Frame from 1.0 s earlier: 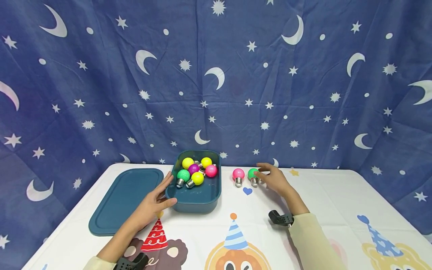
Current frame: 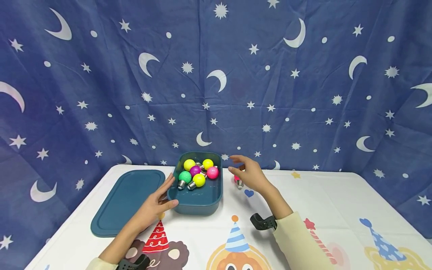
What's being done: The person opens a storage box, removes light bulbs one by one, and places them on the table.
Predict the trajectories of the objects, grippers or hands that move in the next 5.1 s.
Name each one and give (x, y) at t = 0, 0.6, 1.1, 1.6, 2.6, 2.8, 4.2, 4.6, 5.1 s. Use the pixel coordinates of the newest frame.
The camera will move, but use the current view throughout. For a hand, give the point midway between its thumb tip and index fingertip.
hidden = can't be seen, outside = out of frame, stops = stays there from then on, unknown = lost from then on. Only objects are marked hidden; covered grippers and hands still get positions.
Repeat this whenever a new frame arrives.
yellow light bulb: (198, 181) (198, 181) (198, 181) (196, 180) (195, 185) (196, 185) (243, 162) (258, 164) (272, 171)
right hand: (229, 163) (202, 168) (197, 175) (194, 179) (194, 186) (194, 186) (240, 161) (255, 160) (270, 165)

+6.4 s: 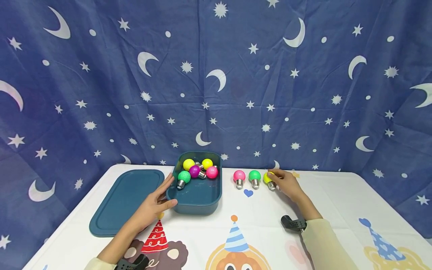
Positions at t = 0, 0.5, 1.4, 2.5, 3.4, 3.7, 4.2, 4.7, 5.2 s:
right hand: (268, 172) (268, 173) (269, 173) (274, 164) (242, 155) (227, 156) (211, 161) (205, 163) (205, 163)

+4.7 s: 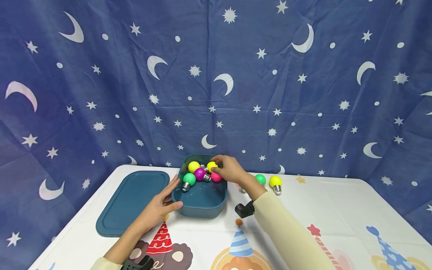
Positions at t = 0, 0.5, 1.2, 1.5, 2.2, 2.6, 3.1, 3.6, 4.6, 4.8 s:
pink light bulb: (216, 176) (216, 176) (211, 183) (206, 186) (197, 189) (195, 190) (194, 187) (205, 177) (249, 164) (256, 164)
right hand: (211, 165) (211, 166) (208, 174) (205, 179) (197, 188) (192, 191) (191, 188) (200, 176) (246, 163) (254, 163)

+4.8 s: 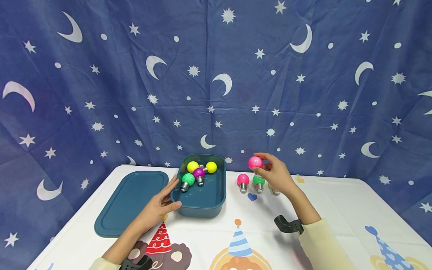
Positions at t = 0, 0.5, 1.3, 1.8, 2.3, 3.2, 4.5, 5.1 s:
pink light bulb: (255, 164) (277, 163) (293, 174) (290, 182) stops
right hand: (253, 163) (273, 160) (291, 170) (287, 179) (287, 180) (288, 180) (293, 176) (282, 162)

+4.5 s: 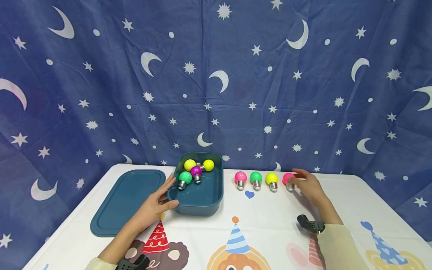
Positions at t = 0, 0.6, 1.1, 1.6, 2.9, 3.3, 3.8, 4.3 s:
green light bulb: (185, 178) (185, 178) (185, 178) (185, 178) (183, 181) (183, 187) (183, 189) (188, 181)
right hand: (290, 174) (279, 159) (247, 151) (209, 159) (181, 181) (179, 184) (178, 186) (183, 180)

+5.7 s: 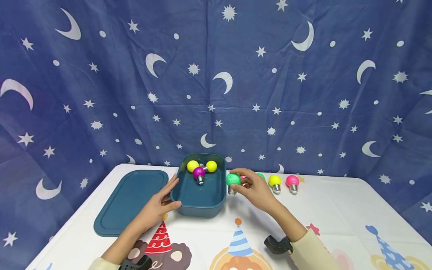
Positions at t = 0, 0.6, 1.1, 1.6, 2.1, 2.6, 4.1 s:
green light bulb: (233, 181) (244, 196) (245, 202) stops
right hand: (229, 180) (242, 193) (242, 197) (242, 197) (242, 196) (242, 197) (211, 170)

